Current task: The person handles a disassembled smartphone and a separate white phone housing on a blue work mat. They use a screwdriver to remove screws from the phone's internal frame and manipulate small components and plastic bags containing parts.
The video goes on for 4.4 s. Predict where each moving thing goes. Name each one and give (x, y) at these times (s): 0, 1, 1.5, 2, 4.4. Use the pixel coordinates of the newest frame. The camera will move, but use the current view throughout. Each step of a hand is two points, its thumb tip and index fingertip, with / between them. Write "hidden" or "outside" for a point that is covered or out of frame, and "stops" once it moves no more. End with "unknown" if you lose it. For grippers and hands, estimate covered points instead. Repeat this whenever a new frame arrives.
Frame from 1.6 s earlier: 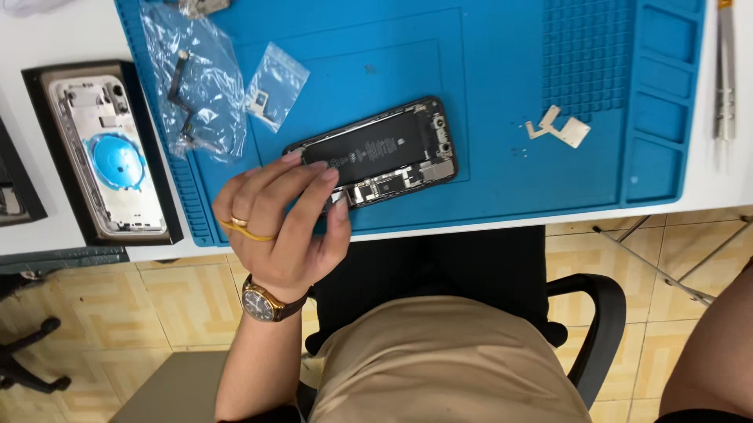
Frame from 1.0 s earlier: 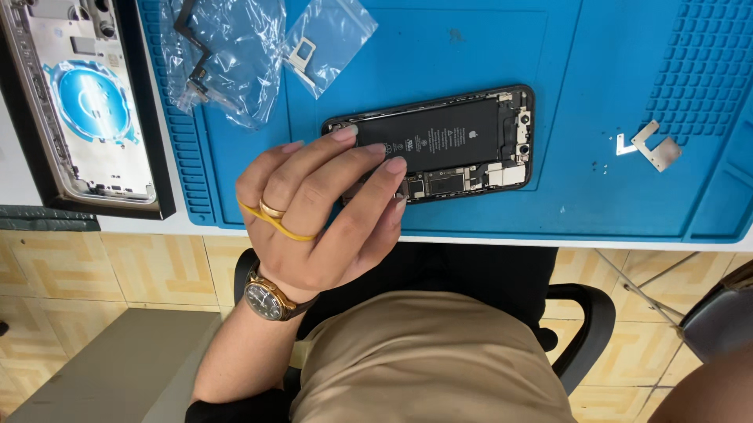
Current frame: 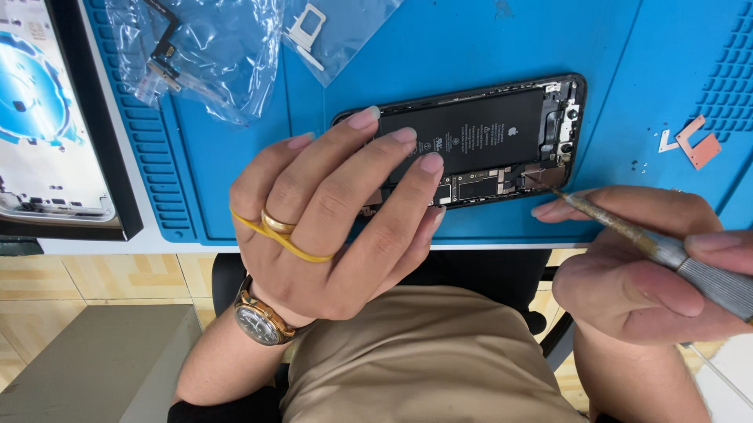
left hand: (434, 211)/(437, 167) (419, 190)/(424, 164) (498, 210)/(503, 189) (505, 232)/(489, 217) (485, 202)/(489, 208)

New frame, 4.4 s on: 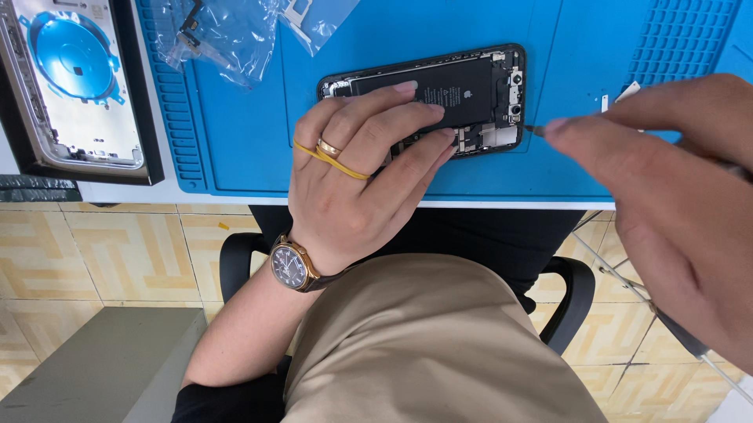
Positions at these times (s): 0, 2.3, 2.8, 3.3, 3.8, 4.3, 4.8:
silver and orange precision screwdriver: hidden (734, 204) (694, 180) stops
silver camera cover plate: (499, 137) (499, 137) (499, 137) (499, 137) (499, 137) (497, 150) (490, 151)

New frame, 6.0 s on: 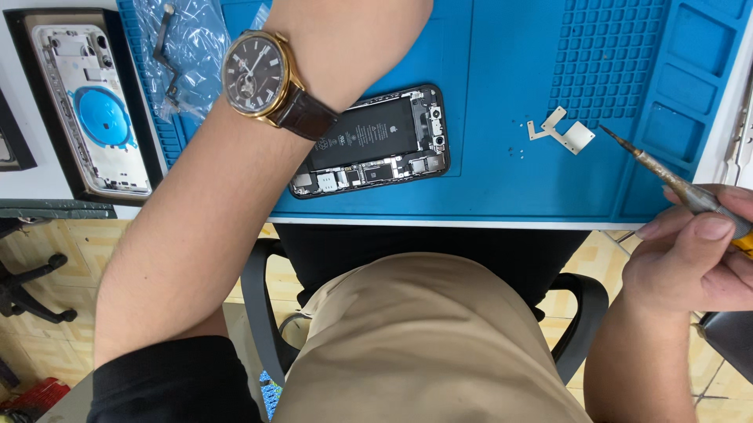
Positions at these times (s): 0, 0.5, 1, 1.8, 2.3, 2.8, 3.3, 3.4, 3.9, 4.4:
silver and orange precision screwdriver: (694, 196) (715, 196) (629, 186) (450, 166) (450, 148) (517, 153) (458, 186) (454, 189) (449, 171) (451, 178)
right hand: (717, 228)/(717, 201) (737, 237)/(690, 217) (716, 330)/(667, 303) (425, 163)/(424, 157) (429, 160)/(439, 140) (471, 155)/(475, 138) (427, 177)/(423, 170) (425, 178)/(419, 170) (432, 174)/(434, 165) (427, 176)/(418, 172)

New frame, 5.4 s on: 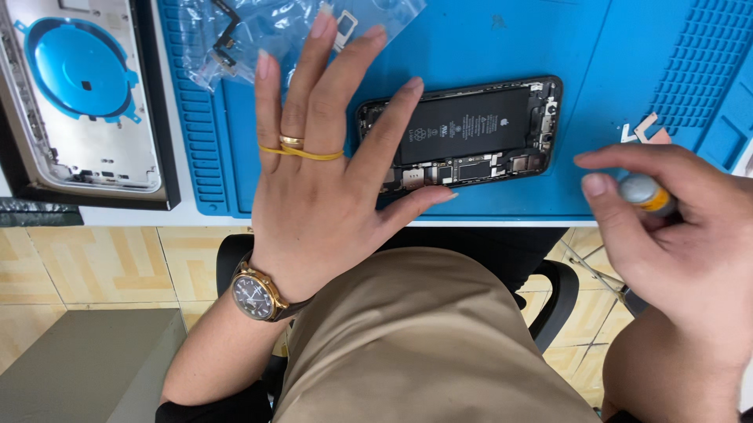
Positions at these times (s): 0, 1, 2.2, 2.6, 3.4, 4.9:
silver and orange precision screwdriver: (651, 197) (632, 255) (667, 223) (660, 224) (672, 221) (703, 244)
left hand: (467, 191)/(421, 93) (522, 184)/(493, 71) (503, 180)/(504, 86) (505, 180)/(511, 88) (532, 171)/(530, 162) outside
right hand: (588, 180)/(585, 171) (604, 262)/(604, 229) (653, 222)/(637, 200) (638, 222)/(627, 197) (663, 217)/(642, 197) (731, 257)/(675, 228)

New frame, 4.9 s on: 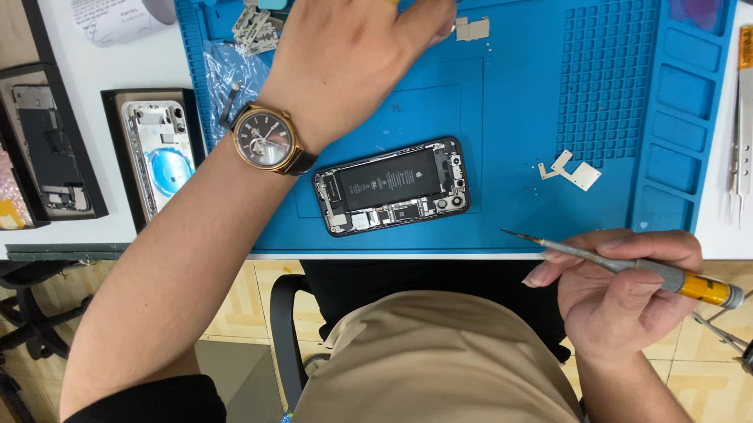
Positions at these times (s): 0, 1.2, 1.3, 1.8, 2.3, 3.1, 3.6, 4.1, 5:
silver and orange precision screwdriver: (635, 268) (600, 307) (588, 302) (558, 312) (467, 266) (499, 247) (520, 232) (480, 248) (455, 264)
left hand: (436, 1)/outside (344, 227)/(348, 207) (341, 228)/(346, 207) (346, 225)/(352, 200) (353, 215)/(346, 171) (375, 239)/(335, 167) (373, 235)/(337, 165) (376, 231)/(339, 168) (383, 230)/(342, 169)
right hand: (645, 279)/(621, 254) (586, 290)/(523, 269) (584, 273)/(525, 264) (517, 306)/(540, 302) (463, 212)/(452, 212) (510, 233)/(484, 219) (538, 225)/(511, 215) (543, 200)/(500, 215) (456, 229)/(437, 221)

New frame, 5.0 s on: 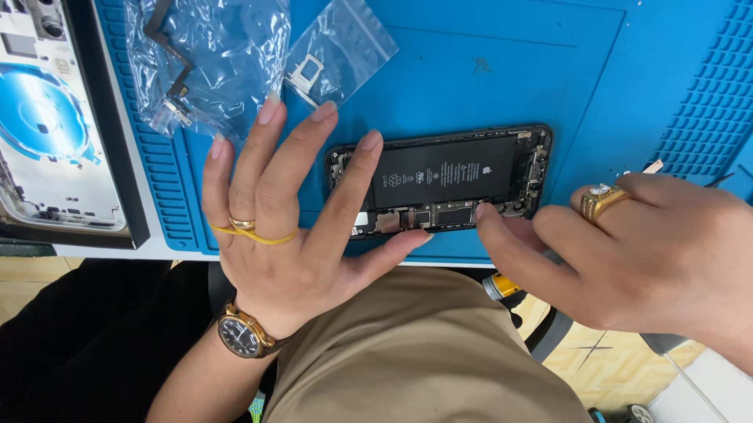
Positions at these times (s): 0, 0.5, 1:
silver and orange precision screwdriver: (508, 283) (509, 314) hidden
left hand: (434, 243)/(376, 146) (428, 243)/(371, 150) (408, 268)/(359, 172)
right hand: (508, 237)/(486, 225) (512, 281)/(491, 255) outside

